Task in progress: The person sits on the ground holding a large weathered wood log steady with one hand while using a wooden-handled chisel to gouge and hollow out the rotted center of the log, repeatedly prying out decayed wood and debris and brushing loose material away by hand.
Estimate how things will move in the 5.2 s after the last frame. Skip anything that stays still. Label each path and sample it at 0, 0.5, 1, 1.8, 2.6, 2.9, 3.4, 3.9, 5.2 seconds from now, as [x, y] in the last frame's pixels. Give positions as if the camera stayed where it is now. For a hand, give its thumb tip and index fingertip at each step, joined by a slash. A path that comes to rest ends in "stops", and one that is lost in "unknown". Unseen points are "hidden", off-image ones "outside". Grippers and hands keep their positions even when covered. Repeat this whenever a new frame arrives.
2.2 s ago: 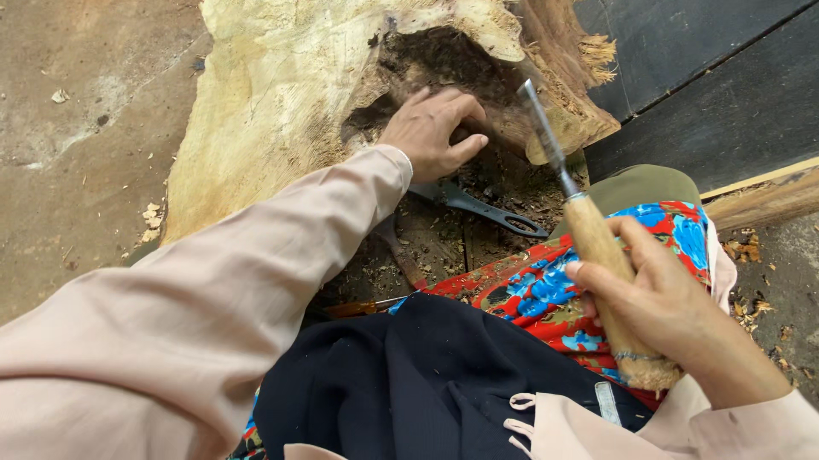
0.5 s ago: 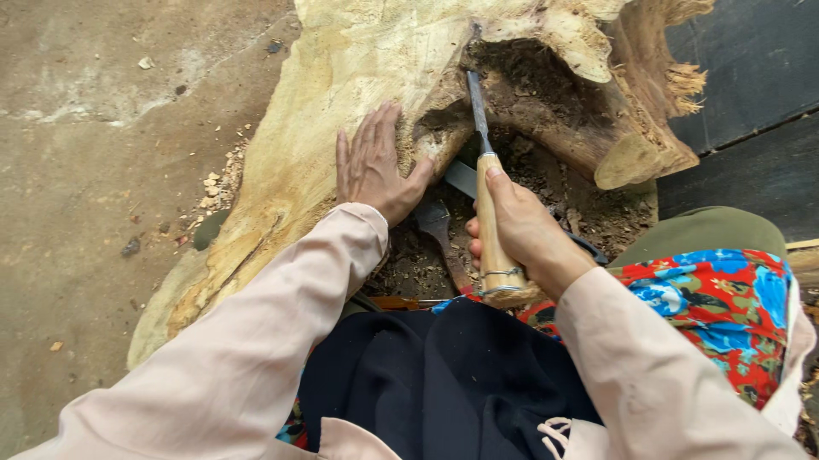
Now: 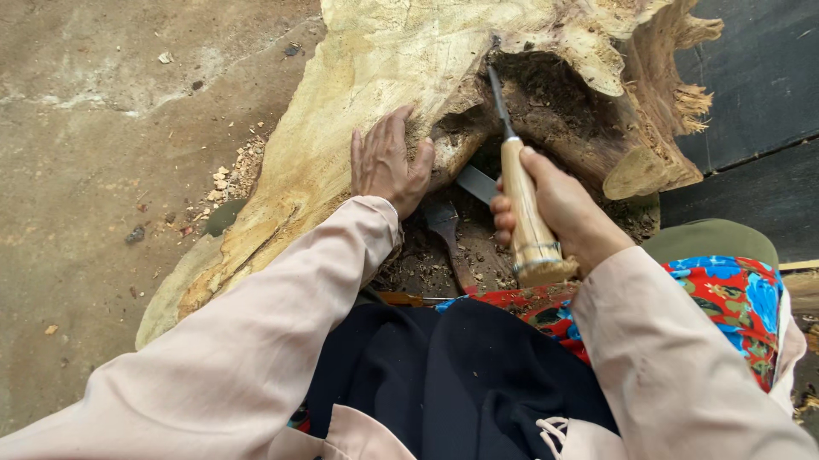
wooden-handled chisel: [516, 164] [482, 104] [522, 195] [538, 184] [508, 174] [516, 151] [596, 136] [609, 102] [563, 171]
left hand: [426, 143]/[405, 104] [424, 145]/[401, 108] [423, 157]/[400, 117] [419, 148]/[398, 109] [419, 152]/[399, 112] [420, 152]/[399, 113] [429, 144]/[401, 106] [455, 185]/[406, 106] [438, 147]/[396, 112]
right hand: [525, 151]/[501, 186] [491, 92]/[472, 115] [515, 204]/[515, 232] [529, 181]/[530, 218] [503, 175]/[503, 205] [520, 148]/[489, 182] [592, 156]/[613, 160] [614, 124]/[649, 106] [562, 172]/[563, 209]

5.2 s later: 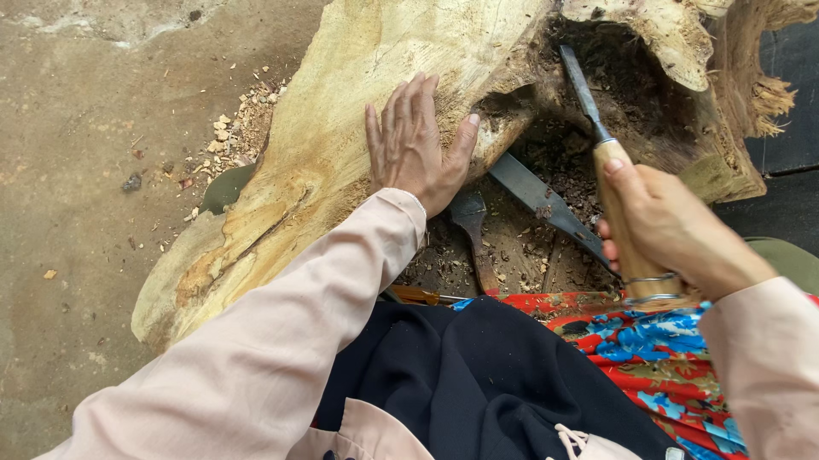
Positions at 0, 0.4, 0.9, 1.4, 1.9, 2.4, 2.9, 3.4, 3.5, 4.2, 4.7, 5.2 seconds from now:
wooden-handled chisel: [612, 164] [546, 148] [558, 165] [654, 196] [695, 209] [633, 192] [657, 190] [674, 164] [660, 170] [721, 159] [675, 149] [696, 163]
left hand: [473, 122]/[427, 73] [468, 111]/[427, 69] [462, 102]/[424, 65] [460, 98]/[426, 64] [462, 97]/[430, 65] [469, 107]/[436, 66] [452, 188]/[402, 107] [449, 175]/[401, 105] [450, 174]/[401, 103] [454, 179]/[405, 110] [456, 172]/[405, 103] [456, 173]/[405, 103]
right hand: [612, 166]/[604, 205] [559, 139]/[523, 169] [566, 175]/[540, 207] [633, 235]/[627, 227] [693, 215]/[644, 225] [622, 226]/[621, 209] [654, 210]/[637, 209] [675, 176]/[651, 188] [656, 190]/[668, 175] [710, 183]/[722, 179] [691, 161]/[669, 169] [700, 201]/[720, 177]

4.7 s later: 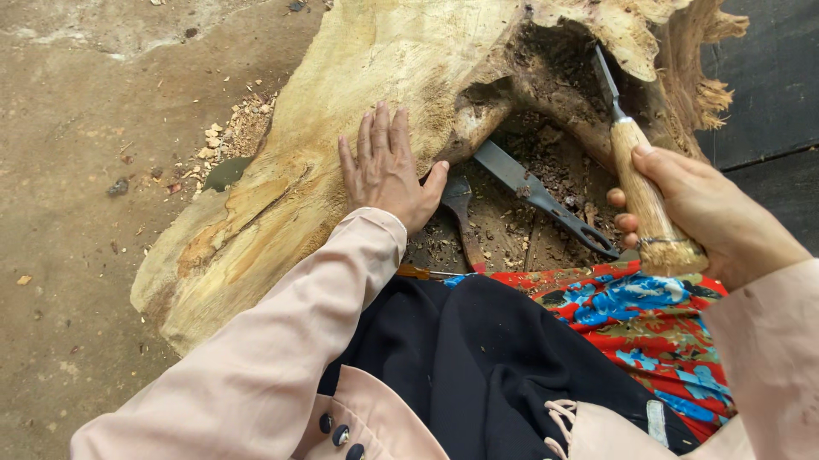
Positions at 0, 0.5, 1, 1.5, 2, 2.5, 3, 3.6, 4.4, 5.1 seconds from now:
wooden-handled chisel: [630, 144] [649, 157] [653, 178] [644, 201] [646, 220] [612, 195] [633, 168] [607, 193] [629, 187] [586, 177]
left hand: [442, 167]/[395, 106] [441, 168]/[395, 105] [439, 167]/[394, 105] [438, 168]/[393, 105] [428, 194]/[390, 113] [427, 189]/[391, 109] [428, 188]/[391, 109] [426, 191]/[387, 108] [434, 187]/[430, 82] [423, 188]/[427, 88]
right hand: [643, 153]/[627, 163] [654, 188]/[669, 169] [654, 188]/[657, 193] [660, 219]/[651, 233] [661, 206]/[626, 234] [603, 191]/[615, 226] [614, 200]/[625, 207] [628, 239]/[607, 241] [652, 238]/[657, 199] [611, 216]/[601, 196]

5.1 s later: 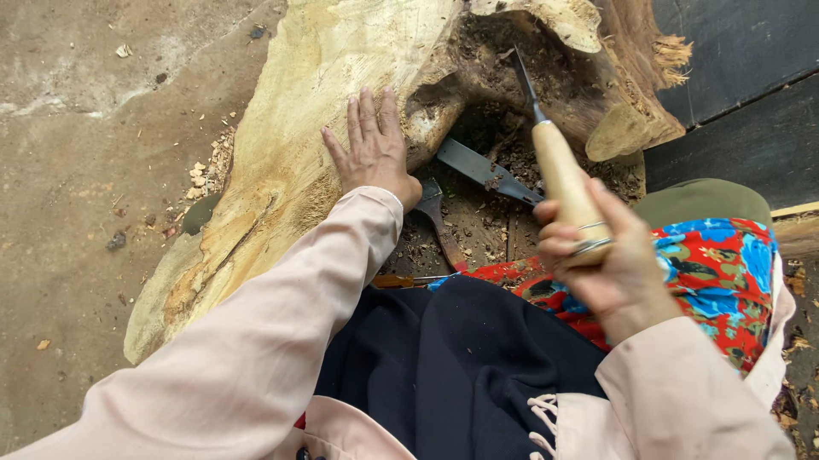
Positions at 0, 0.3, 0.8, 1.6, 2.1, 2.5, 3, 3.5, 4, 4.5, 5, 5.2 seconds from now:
wooden-handled chisel: [552, 148] [599, 143] [582, 153] [588, 137] [628, 151] [607, 150] [588, 128] [619, 138] [590, 145] [550, 138] [638, 114] [629, 119]
left hand: [397, 187]/[382, 88] [386, 180]/[383, 82] [390, 194]/[382, 92] [386, 187]/[380, 88] [392, 184]/[382, 86] [393, 192]/[382, 92] [394, 184]/[380, 86] [394, 188]/[376, 87] [392, 194]/[375, 93] [389, 159]/[381, 71] [396, 139]/[390, 61] [399, 135]/[391, 60]
right hand: [582, 183]/[572, 164] [634, 172]/[626, 147] [600, 197]/[605, 169] [595, 185]/[612, 145] [639, 200]/[653, 150] [614, 196]/[634, 159] [615, 142]/[607, 133] [652, 175]/[648, 147] [601, 193]/[618, 157] [556, 197]/[552, 187] [642, 173]/[664, 111] [626, 156]/[649, 89]

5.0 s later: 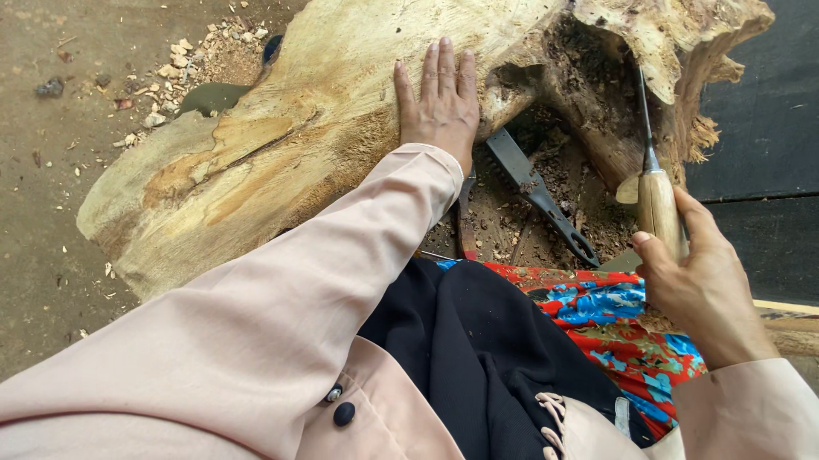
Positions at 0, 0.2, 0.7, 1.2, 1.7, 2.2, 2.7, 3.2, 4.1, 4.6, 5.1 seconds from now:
wooden-handled chisel: [655, 192] [648, 193] [616, 170] [620, 178] [605, 172] [605, 179] [611, 211] [626, 183] [626, 171] [624, 202] [624, 192]
left hand: [436, 123]/[464, 45] [441, 121]/[465, 45] [428, 129]/[462, 48] [428, 137]/[458, 58] [424, 136]/[453, 56] [425, 148]/[454, 63] [424, 138]/[454, 60] [428, 148]/[455, 64] [427, 149]/[454, 60] [426, 144]/[454, 58] [429, 139]/[454, 55]
right hand: [640, 243]/[675, 198] [634, 223]/[674, 175] [620, 169]/[589, 194] [622, 175]/[600, 208] [603, 172]/[591, 195] [615, 168]/[582, 194] [599, 212]/[607, 232] [605, 187]/[612, 216] [614, 153]/[605, 189] [615, 203]/[608, 226] [623, 161]/[599, 192]

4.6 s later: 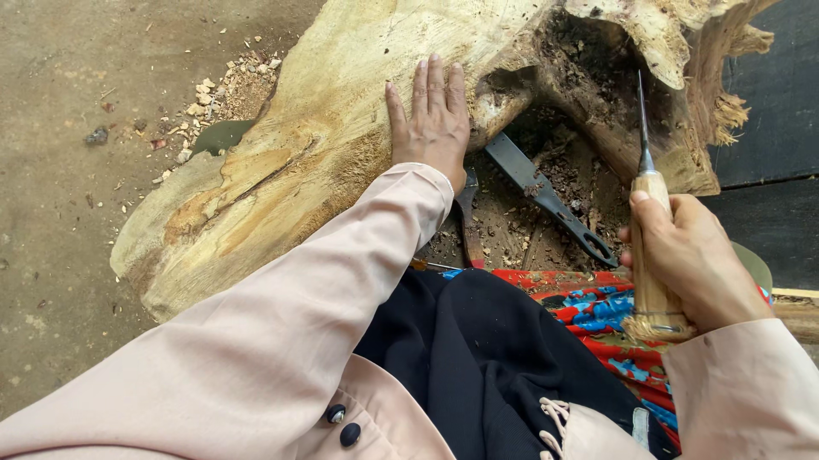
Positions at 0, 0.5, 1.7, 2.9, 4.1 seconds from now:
wooden-handled chisel: [649, 190] [645, 180] [639, 172] [629, 175] [623, 170]
right hand: [638, 192]/[634, 217] [641, 146]/[616, 182] [640, 146]/[618, 178] [617, 163]/[613, 195] [621, 195]/[605, 202]

